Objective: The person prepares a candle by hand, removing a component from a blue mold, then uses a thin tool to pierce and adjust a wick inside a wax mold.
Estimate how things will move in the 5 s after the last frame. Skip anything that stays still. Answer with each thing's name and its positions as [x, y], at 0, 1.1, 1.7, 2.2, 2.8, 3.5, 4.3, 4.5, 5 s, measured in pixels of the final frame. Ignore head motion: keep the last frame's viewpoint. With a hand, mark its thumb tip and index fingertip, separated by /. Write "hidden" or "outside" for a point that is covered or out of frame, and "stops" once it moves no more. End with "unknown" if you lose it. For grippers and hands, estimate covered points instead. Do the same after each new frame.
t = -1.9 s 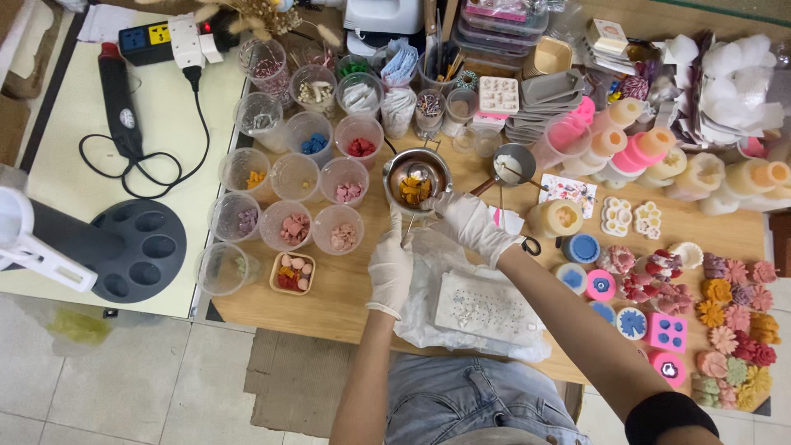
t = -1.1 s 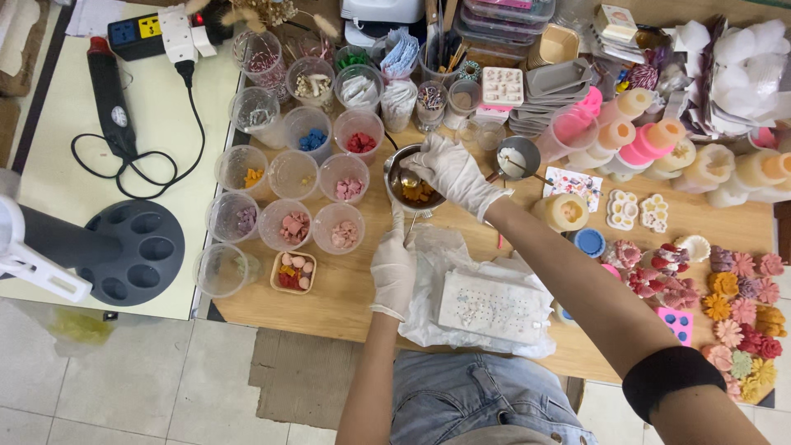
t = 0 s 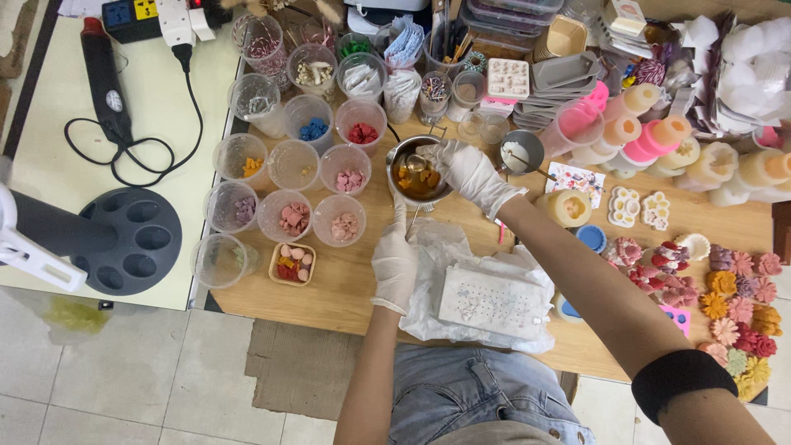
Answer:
round translucent silicone flower mold: [609, 307] [609, 307] [609, 307] [609, 307] [609, 307] [594, 337] [542, 363] [532, 360] [526, 360]
blue wax flower: [610, 307] [610, 307] [610, 307] [610, 307] [610, 307] [595, 338] [543, 363] [531, 360] [527, 360]
left hand: [412, 230]/[398, 197] [415, 231]/[400, 200] [418, 235]/[401, 197] [475, 260]/[451, 221] [549, 306]/[549, 267] [672, 364]/[661, 338] [630, 398]/[624, 370] [623, 390]/[612, 365] [624, 391]/[607, 364]
right hand: [436, 163]/[437, 155] [443, 164]/[433, 153] [524, 245]/[533, 215] [622, 359]/[629, 355] [609, 325]/[634, 298] [658, 385]/[732, 347] [613, 358]/[600, 367] [598, 357]/[589, 376] [602, 358]/[585, 366]

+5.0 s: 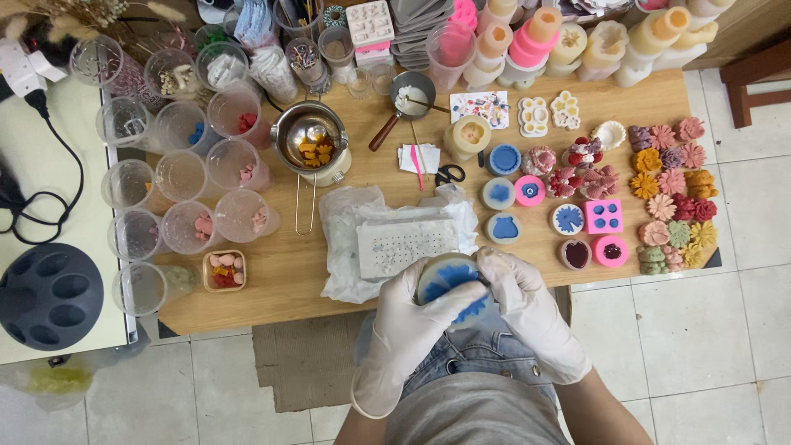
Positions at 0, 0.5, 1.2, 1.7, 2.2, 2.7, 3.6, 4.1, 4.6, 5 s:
round translucent silicone flower mold: [452, 289] [460, 283] [453, 267] [447, 275] [447, 253] [468, 273] [457, 282] [449, 294] [456, 277] [414, 254]
blue wax flower: [452, 289] [461, 285] [453, 267] [447, 275] [447, 253] [467, 273] [457, 282] [449, 295] [457, 274] hidden
left hand: [475, 285]/[467, 265] [444, 256]/[455, 242] [438, 243]/[452, 247] [438, 239]/[444, 233] [425, 225]/[444, 231] [473, 239]/[474, 240] [453, 234]/[458, 236] [440, 230]/[436, 265] [469, 288]/[452, 233] [403, 258]/[407, 240]
right hand: [488, 263]/[478, 276] [487, 254]/[479, 277] [483, 244]/[473, 268] [482, 250]/[465, 255] [484, 240]/[464, 251] [494, 239]/[477, 250] [487, 251]/[466, 257] [466, 262]/[452, 263] [467, 243]/[452, 260] [475, 234]/[463, 235]

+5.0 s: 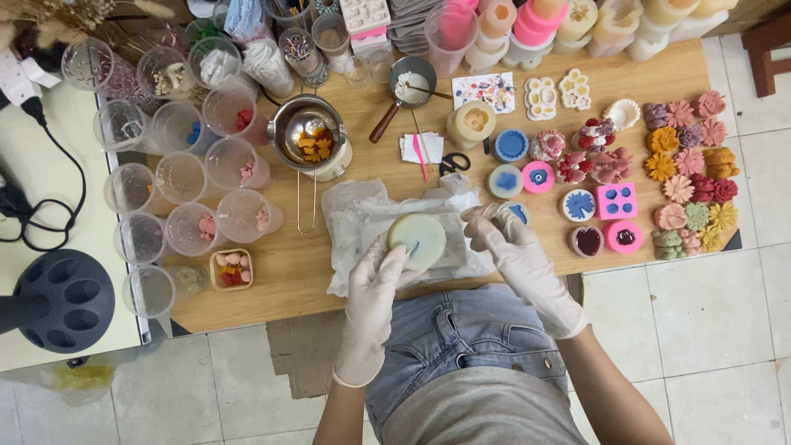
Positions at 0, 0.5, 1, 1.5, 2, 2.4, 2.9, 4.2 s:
round translucent silicone flower mold: [417, 241] [427, 234] [438, 240] [435, 244] [436, 243] [428, 245] [423, 241] [436, 262]
left hand: [403, 249]/[407, 229] [420, 259]/[412, 237] [426, 262]/[424, 238] [417, 259]/[420, 239] [420, 256]/[423, 237] [421, 252]/[414, 233] [418, 248]/[404, 227] [423, 277]/[413, 255]
right hand: [478, 222]/[466, 222] [429, 269]/[440, 232] [451, 271]/[443, 251] [457, 258]/[479, 247] [451, 252]/[457, 235] [446, 246]/[442, 222] [435, 241]/[435, 221] [452, 264]/[461, 246]

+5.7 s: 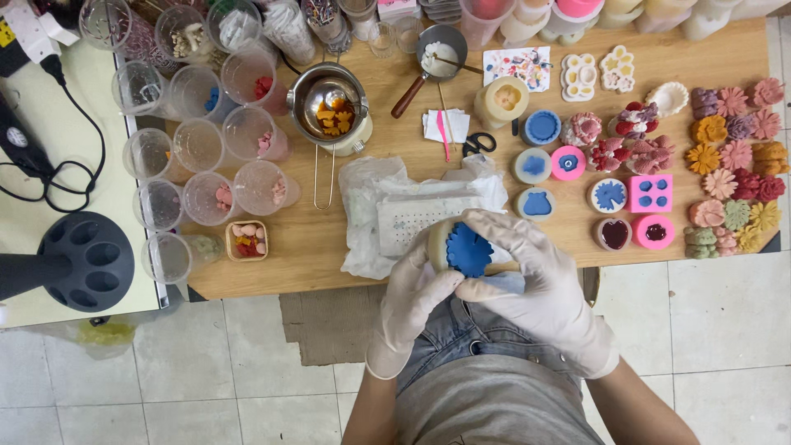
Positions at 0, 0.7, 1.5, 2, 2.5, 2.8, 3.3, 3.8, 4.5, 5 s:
round translucent silicone flower mold: [450, 247] [456, 247] [465, 250] [465, 249] [466, 248] [463, 253] [462, 253] [443, 245] [439, 255] [470, 246]
blue wax flower: [468, 248] [479, 247] [489, 250] [491, 246] [493, 243] [490, 245] [489, 241] [523, 228] [562, 206] [721, 211]
left hand: [452, 276]/[461, 233] [467, 277]/[465, 256] [476, 284]/[473, 259] [477, 281]/[470, 254] [483, 279]/[473, 247] [487, 280]/[474, 237] [488, 278]/[469, 227] [465, 263]/[453, 225] [434, 256]/[445, 231] [469, 243]/[477, 225]
right hand: [461, 292]/[476, 223] [477, 283]/[476, 225] [485, 281]/[474, 230] [492, 278]/[484, 228] [496, 276]/[482, 226] [498, 277]/[483, 228] [492, 269]/[482, 227] [527, 246]/[513, 205] [611, 195]/[573, 191] [761, 206]/[744, 200]

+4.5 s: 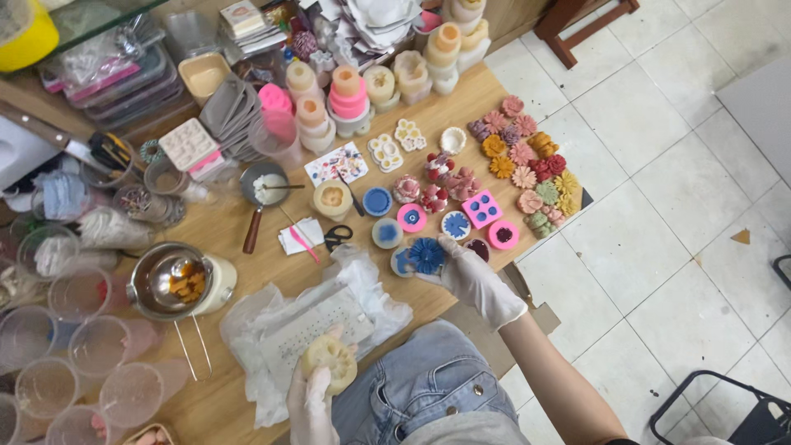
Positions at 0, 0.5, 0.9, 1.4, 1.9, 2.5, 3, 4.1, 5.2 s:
round translucent silicone flower mold: [329, 365] [356, 339] [365, 336] [366, 312] [334, 330] [269, 378] [237, 398] [151, 357] [163, 341]
blue wax flower: [426, 255] [539, 196] [518, 190] stops
thin pink pick tool: [303, 242] [303, 242] [303, 242] [303, 242] [303, 242] [303, 242] [303, 242] [251, 268] [161, 332]
left hand: [322, 370]/[328, 338] [349, 339]/[356, 315] [359, 333]/[365, 310] [340, 311]/[370, 287] [291, 336]/[324, 293] [249, 389]/[253, 368] [219, 405]/[233, 376] [173, 354]/[145, 354] [181, 339]/[152, 341]
right hand: [442, 235]/[418, 245] [547, 188]/[537, 187] [526, 191]/[524, 184] [513, 190]/[530, 160] [403, 276]/[400, 258] [325, 329]/[318, 319] [312, 245]/[319, 240] [258, 279]/[259, 267] [190, 328]/[159, 329]

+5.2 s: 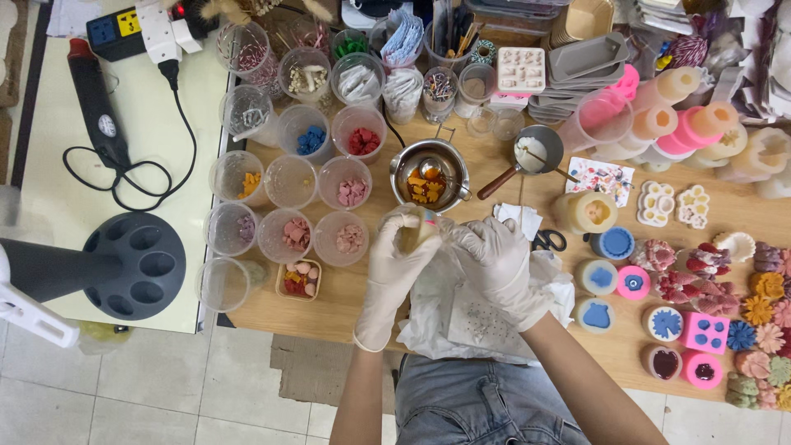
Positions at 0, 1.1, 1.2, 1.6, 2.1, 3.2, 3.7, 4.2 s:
round translucent silicone flower mold: [423, 231] [408, 214] [401, 217] [353, 211] [280, 157] stops
thin pink pick tool: [442, 230] [430, 212] [424, 213] [377, 208] [299, 148] [309, 147] [320, 144] [320, 137]
left hand: [436, 241]/[416, 225] [422, 233]/[406, 220] [414, 235]/[399, 224] [368, 229]/[352, 217] [297, 171]/[282, 160] [298, 165]/[285, 153] [298, 174]/[284, 159] [294, 177]/[280, 160]
right hand: [458, 242]/[450, 229] [448, 236]/[432, 212] [438, 235]/[430, 217] [388, 224]/[388, 210] [300, 164]/[293, 145] [310, 156]/[316, 150] [321, 150]/[322, 146] [327, 147]/[332, 144]

